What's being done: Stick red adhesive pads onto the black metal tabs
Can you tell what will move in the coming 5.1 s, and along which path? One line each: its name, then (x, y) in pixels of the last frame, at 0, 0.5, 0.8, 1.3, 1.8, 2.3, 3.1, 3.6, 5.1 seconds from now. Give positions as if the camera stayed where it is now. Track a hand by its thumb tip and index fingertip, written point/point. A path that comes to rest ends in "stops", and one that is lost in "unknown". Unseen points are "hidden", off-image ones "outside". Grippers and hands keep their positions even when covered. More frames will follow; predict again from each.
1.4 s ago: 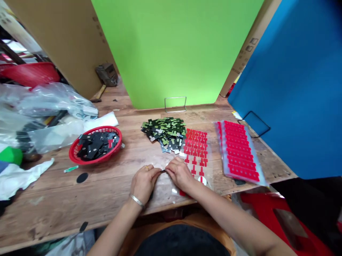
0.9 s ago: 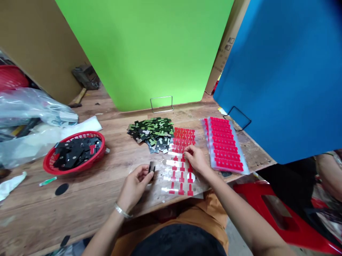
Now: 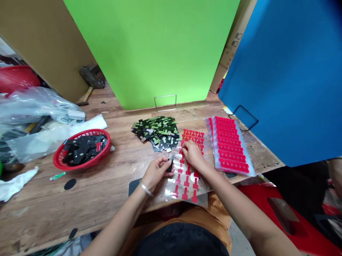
black metal tab: (170, 163) (174, 142) (175, 141) (176, 143) (173, 163) stops
red adhesive pad: (183, 144) (182, 145) (181, 147) (185, 146) (178, 162) (175, 166) (175, 166) (175, 166) (174, 163)
left hand: (174, 162)/(171, 164) (176, 142)/(174, 143) (178, 143)/(175, 142) (179, 144)/(177, 144) (176, 171)/(175, 163) stops
right hand: (185, 149)/(183, 150) (183, 149)/(182, 148) (183, 151)/(181, 150) (188, 147)/(189, 147) (177, 166)/(180, 162) (175, 169)/(177, 166) (175, 169)/(178, 166) (175, 169)/(177, 166) (178, 162)/(180, 158)

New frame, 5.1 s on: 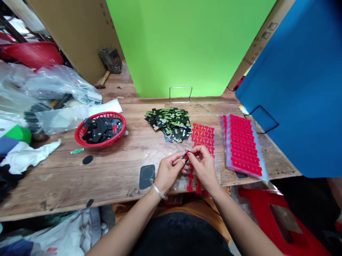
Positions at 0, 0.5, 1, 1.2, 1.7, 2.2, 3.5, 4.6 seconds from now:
black metal tab: (185, 155) (185, 163) hidden hidden hidden hidden hidden hidden
red adhesive pad: (188, 154) (188, 161) hidden hidden hidden hidden hidden hidden
black metal tab: hidden hidden hidden hidden hidden (186, 128) (187, 153) (191, 141)
left hand: (188, 161)/(188, 154) (190, 166)/(190, 166) unknown
right hand: (192, 153)/(194, 149) (189, 160)/(189, 166) (186, 156)/(184, 157) (184, 144)/(181, 144) (178, 138)/(177, 140) (187, 132)/(184, 129) (204, 145)/(201, 146) (206, 145)/(206, 146)

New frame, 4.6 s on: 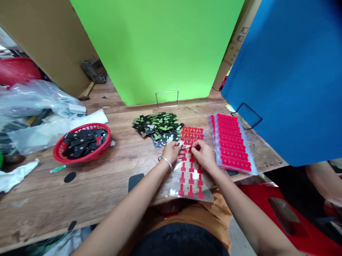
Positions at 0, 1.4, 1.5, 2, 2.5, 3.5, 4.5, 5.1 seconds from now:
black metal tab: (180, 144) (175, 161) (175, 161) (175, 160) (177, 158) (177, 161) (76, 150) (76, 150)
red adhesive pad: (189, 147) (179, 161) (179, 161) (177, 161) (179, 158) (179, 158) (77, 149) (77, 149)
black metal tab: (166, 148) (166, 148) (166, 148) (166, 148) (166, 148) (166, 148) (165, 146) (177, 151)
left hand: (183, 146)/(181, 145) (182, 170)/(182, 159) (182, 170)/(182, 159) (180, 165)/(181, 159) (180, 162)/(182, 156) (179, 165)/(181, 159) unknown
right hand: (194, 148)/(194, 148) (180, 164)/(181, 161) (180, 164)/(181, 162) (179, 164)/(179, 162) (185, 157)/(183, 159) (179, 159)/(183, 155) (166, 146)/(167, 143) (198, 148)/(195, 148)

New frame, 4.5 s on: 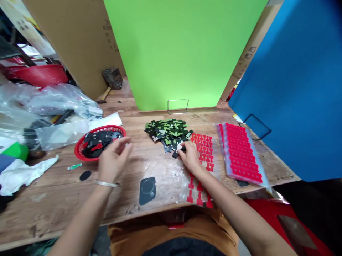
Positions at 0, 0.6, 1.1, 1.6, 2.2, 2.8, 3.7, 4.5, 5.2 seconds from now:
black metal tab: (177, 151) (189, 156) (196, 148) (196, 151) (197, 149) (194, 164) stops
red adhesive pad: hidden (203, 154) (204, 152) (203, 153) (211, 154) (199, 165) (197, 164) stops
right hand: (178, 150)/(179, 148) (208, 154)/(205, 155) (207, 154)/(205, 153) (208, 155)/(206, 155) (211, 155)/(213, 155) (199, 165)/(202, 165) (198, 166)/(199, 164) (202, 161)/(201, 163) (201, 162)/(203, 159)

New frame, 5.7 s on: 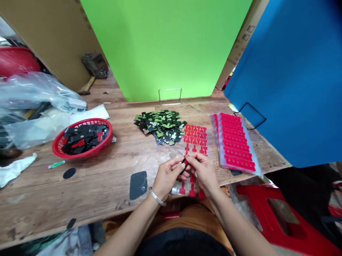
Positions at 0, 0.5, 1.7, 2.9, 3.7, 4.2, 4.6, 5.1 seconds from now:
black metal tab: (185, 161) hidden (100, 134) stops
black metal tab: hidden hidden (166, 159) (195, 145) (197, 142) (195, 149) (184, 164) (184, 164)
red adhesive pad: hidden hidden hidden (205, 144) (206, 147) (206, 153) (189, 164) (188, 165)
left hand: (187, 165)/(189, 160) (99, 130)/(91, 121) (162, 160)/(165, 160) (200, 146)/(198, 147) (202, 143)/(198, 143) (198, 153)/(197, 149) (188, 173)/(187, 163) (189, 173)/(188, 163)
right hand: (188, 157)/(187, 161) (188, 159)/(185, 162) (174, 165)/(167, 154) (208, 147)/(205, 147) (209, 150)/(208, 149) (205, 155)/(209, 154) (189, 166)/(192, 164) (187, 167)/(189, 165)

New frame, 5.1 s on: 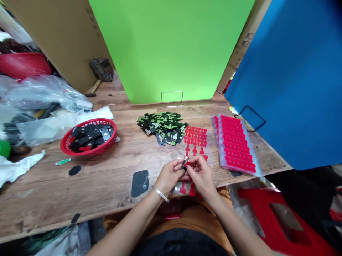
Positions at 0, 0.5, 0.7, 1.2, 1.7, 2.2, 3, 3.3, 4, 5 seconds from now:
black metal tab: hidden hidden hidden hidden hidden hidden hidden hidden (165, 143) (165, 164)
left hand: (189, 171)/(188, 162) (191, 172)/(190, 161) (192, 169)/(191, 161) (191, 167)/(190, 162) (191, 167)/(191, 161) (191, 169)/(191, 165) (96, 133)/(96, 124) (114, 135)/(115, 127) (162, 151)/(164, 150) (165, 163)/(167, 163)
right hand: (188, 166)/(190, 164) (189, 166)/(190, 165) (189, 166)/(189, 164) (193, 163)/(191, 163) (193, 161)/(192, 162) (189, 164)/(190, 162) (191, 163)/(187, 169) (180, 156)/(178, 159) (172, 143)/(169, 147) (169, 164)/(165, 162)

